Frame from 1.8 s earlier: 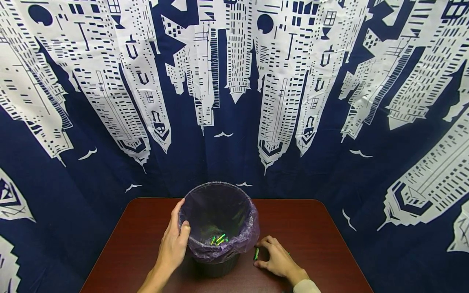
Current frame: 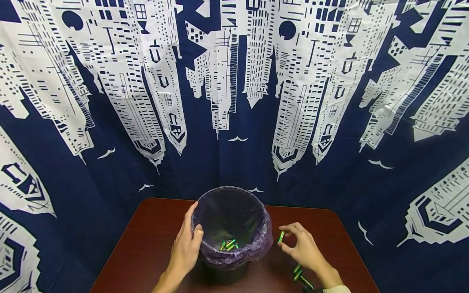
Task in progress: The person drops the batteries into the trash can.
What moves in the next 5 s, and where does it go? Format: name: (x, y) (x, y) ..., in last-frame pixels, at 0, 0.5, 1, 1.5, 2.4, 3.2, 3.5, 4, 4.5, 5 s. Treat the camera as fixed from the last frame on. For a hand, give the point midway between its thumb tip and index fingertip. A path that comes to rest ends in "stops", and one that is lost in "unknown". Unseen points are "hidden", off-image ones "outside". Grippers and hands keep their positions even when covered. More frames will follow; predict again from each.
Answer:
green and gold battery: (281, 237) (285, 221) (284, 211) (279, 203) (257, 196) (235, 193) (235, 194) hidden hidden hidden
right hand: (283, 237) (286, 223) (287, 211) (282, 203) (259, 198) (237, 194) (237, 196) (246, 202) (258, 205) (271, 209)

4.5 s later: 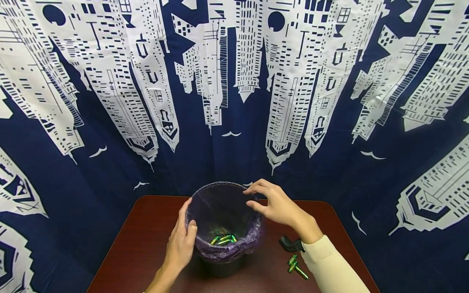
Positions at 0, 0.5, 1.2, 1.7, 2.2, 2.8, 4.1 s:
green and gold battery: (292, 260) (292, 260) (292, 260) (292, 260) (292, 260) (292, 256) (290, 249)
right hand: (251, 200) (265, 203) (282, 222) (290, 243) (295, 256) (292, 257) (290, 251)

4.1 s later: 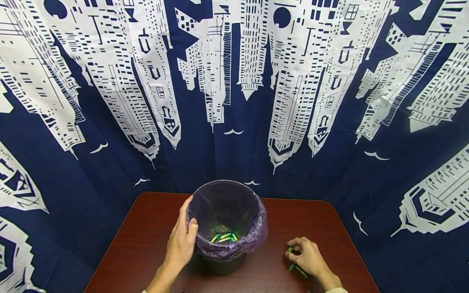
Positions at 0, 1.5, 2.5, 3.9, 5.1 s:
green and gold battery: (291, 249) (281, 227) (276, 204) (230, 177) hidden
right hand: (291, 250) (284, 227) (279, 204) (233, 179) (242, 185)

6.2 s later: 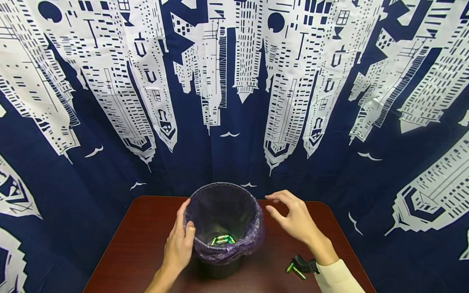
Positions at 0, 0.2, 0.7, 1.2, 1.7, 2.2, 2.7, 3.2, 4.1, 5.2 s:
green and gold battery: (290, 267) (290, 267) (290, 267) (290, 267) (290, 267) (290, 267) (290, 267) (289, 264) (289, 250) (281, 222)
right hand: (272, 203) (277, 208) (286, 223) (293, 240) (296, 257) (293, 266) (291, 267) (289, 266) (290, 251) (285, 221)

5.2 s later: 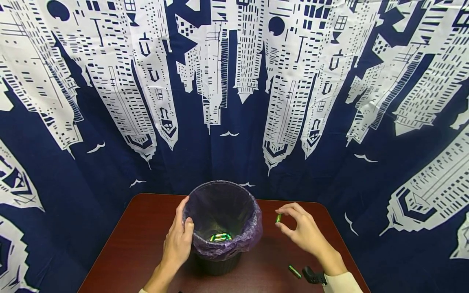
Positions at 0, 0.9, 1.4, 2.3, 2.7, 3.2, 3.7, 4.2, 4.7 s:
green and gold battery: (278, 218) (267, 199) (248, 189) hidden hidden hidden hidden hidden hidden
right hand: (282, 219) (270, 200) (251, 190) (233, 187) (244, 188) (256, 193) (271, 204) (285, 219) (294, 241)

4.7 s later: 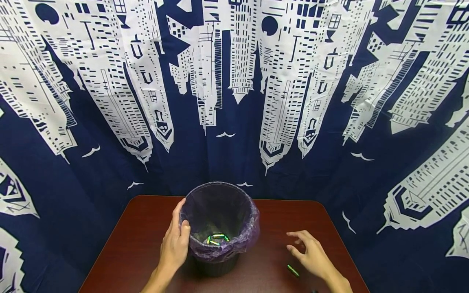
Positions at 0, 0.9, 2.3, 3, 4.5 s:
green and gold battery: (293, 270) (293, 270) (293, 268) (294, 267) (287, 252)
right hand: (291, 241) (295, 265) (298, 271) (299, 269) (290, 251)

